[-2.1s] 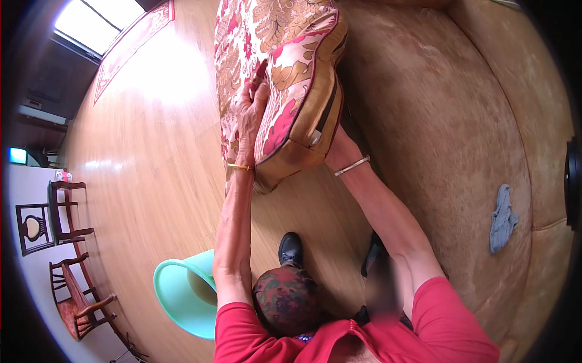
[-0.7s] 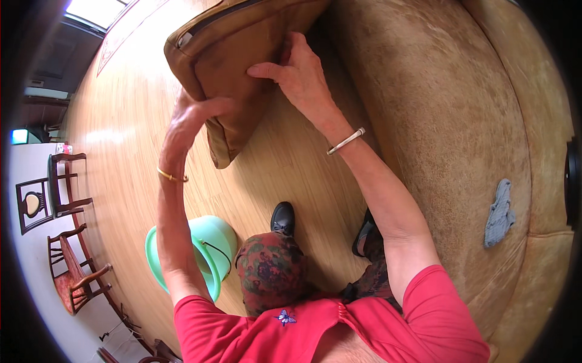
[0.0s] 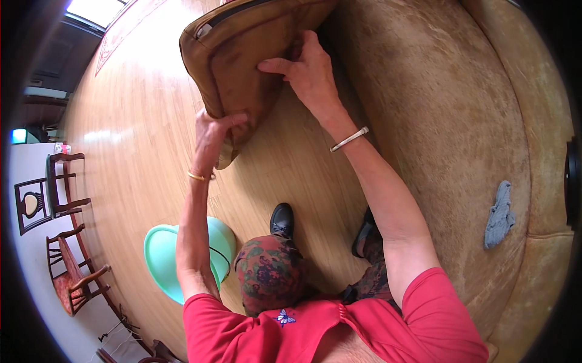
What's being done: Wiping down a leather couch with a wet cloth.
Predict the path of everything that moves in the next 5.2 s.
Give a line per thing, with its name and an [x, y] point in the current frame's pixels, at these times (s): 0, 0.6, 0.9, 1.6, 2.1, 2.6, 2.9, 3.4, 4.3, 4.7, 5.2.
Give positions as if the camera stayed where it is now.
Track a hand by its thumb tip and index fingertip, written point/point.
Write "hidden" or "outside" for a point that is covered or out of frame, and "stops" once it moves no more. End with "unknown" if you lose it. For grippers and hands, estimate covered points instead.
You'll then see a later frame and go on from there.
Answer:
red and gold floral cushion: [250, 54] [257, 43] [283, 46] [275, 42] [282, 45] [290, 39] [294, 25] [319, 33] stops
grey cleaning cloth: [498, 216] [498, 216] [498, 216] [498, 216] [498, 216] [498, 216] [498, 216] [487, 233] [462, 93] [513, 246] [514, 187]
left hand: [245, 117]/[240, 104] [243, 127]/[235, 116] [287, 149]/[277, 133] [354, 104]/[332, 57] [345, 74]/[333, 63] [353, 84]/[341, 45] [330, 88]/[328, 60] [447, 125]/[458, 116] [446, 109]/[440, 104] stops
right hand: [261, 67]/[295, 41] [274, 64]/[291, 45] [379, 39]/[359, 44] [371, 73]/[366, 65] [367, 68]/[368, 65] [366, 79]/[370, 61] [371, 111]/[392, 78] [479, 240]/[485, 223] [461, 87]/[461, 87] [516, 242]/[517, 242] [507, 171]/[509, 169]

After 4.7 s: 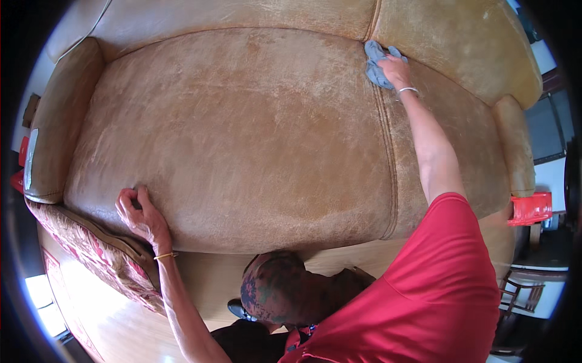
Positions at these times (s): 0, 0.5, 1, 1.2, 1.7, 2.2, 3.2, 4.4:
grey cleaning cloth: [382, 65] [289, 59] [395, 66] [429, 88] [385, 65] [315, 119] [264, 206] [353, 177]
left hand: [141, 190]/[137, 194] [141, 184]/[138, 190] [138, 187]/[137, 193] [138, 188]/[136, 195] [134, 189]/[134, 199] [132, 189]/[130, 192] [133, 177]/[129, 179] [161, 166]/[161, 160]
right hand: [379, 59]/[382, 57] [265, 67]/[268, 60] [397, 58]/[398, 57] [429, 78]/[433, 79] [381, 53]/[382, 60] [314, 116]/[306, 112] [278, 233]/[262, 216] [407, 145]/[407, 132]

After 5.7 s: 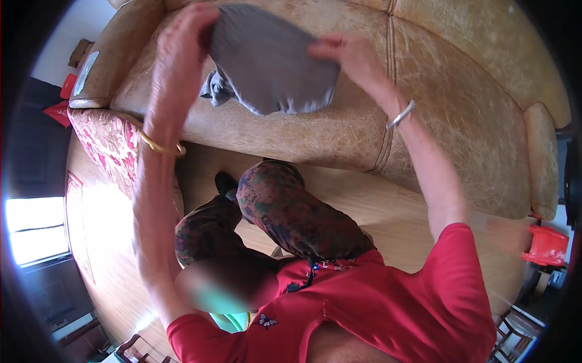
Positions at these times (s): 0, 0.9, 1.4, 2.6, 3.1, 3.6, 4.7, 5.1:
grey cleaning cloth: [268, 64] [274, 105] [157, 107] [265, 62] [153, 107] [180, 118] [188, 132] [285, 153]
left hand: [207, 21]/[218, 13] [326, 108]/[327, 80] [162, 78]/[151, 74] [341, 68]/[331, 48] [161, 85]/[149, 86] [200, 91]/[174, 92] [178, 112]/[165, 126] [273, 144]/[266, 154]
right hand: [310, 51]/[310, 47] [407, 104]/[405, 93] [407, 104]/[404, 92] [406, 106]/[404, 94] [405, 103]/[402, 92] [402, 96]/[401, 86] stops

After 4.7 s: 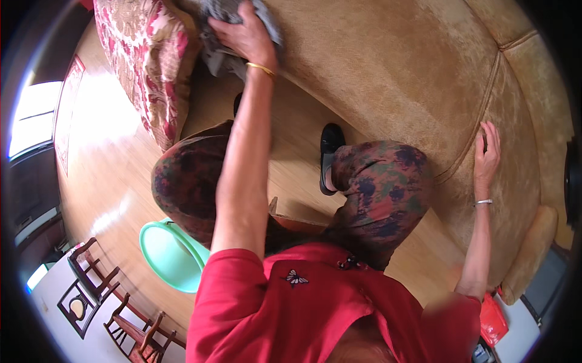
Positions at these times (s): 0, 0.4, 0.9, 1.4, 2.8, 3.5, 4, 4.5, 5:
grey cleaning cloth: [238, 34] [341, 111] [257, 51] [315, 49] [410, 114] [305, 30] [436, 130] [344, 15] [442, 112]
left hand: [240, 6]/[211, 17] [338, 96]/[317, 100] [244, 27]/[228, 39] [354, 75]/[366, 56] [419, 149]/[447, 154] outside [460, 134]/[474, 118] outside [466, 110]/[472, 94]

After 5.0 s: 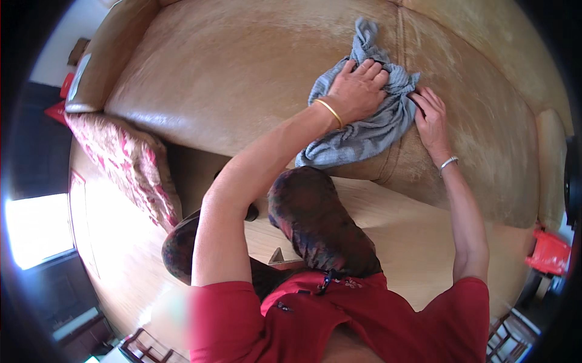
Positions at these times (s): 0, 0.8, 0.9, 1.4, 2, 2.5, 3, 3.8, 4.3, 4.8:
grey cleaning cloth: [364, 109] [222, 96] [236, 65] [352, 41] [260, 48] [356, 119] [188, 73] [177, 70] [171, 77] [166, 84]
left hand: [384, 92]/[383, 72] [223, 42]/[203, 42] [273, 30]/[255, 21] [362, 39]/[365, 26] [296, 39]/[287, 24] [380, 161]/[395, 125] [191, 88]/[185, 73] [179, 68]/[186, 51] [160, 52]/[158, 43] unknown
right hand: [417, 105]/[414, 94] [414, 106]/[414, 96] [409, 106]/[409, 95] [410, 107]/[411, 95] [409, 102]/[410, 92] [427, 102]/[423, 89] [428, 102]/[422, 92] [434, 106]/[427, 97] [445, 106]/[438, 96] [445, 107]/[438, 96]

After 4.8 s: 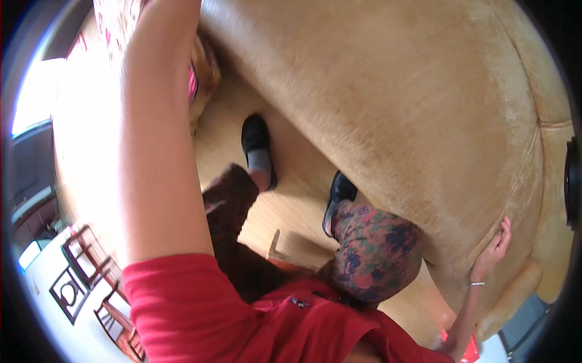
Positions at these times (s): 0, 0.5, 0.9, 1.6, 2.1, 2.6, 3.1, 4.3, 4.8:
grey cleaning cloth: outside outside [461, 160] outside outside outside outside outside outside
right hand: [499, 231]/[502, 219] [495, 226]/[499, 214] [494, 220]/[497, 210] [494, 221]/[497, 210] [494, 226]/[497, 214] [494, 235]/[496, 224] [494, 230]/[496, 219] [495, 221]/[498, 209] [495, 219]/[499, 207]

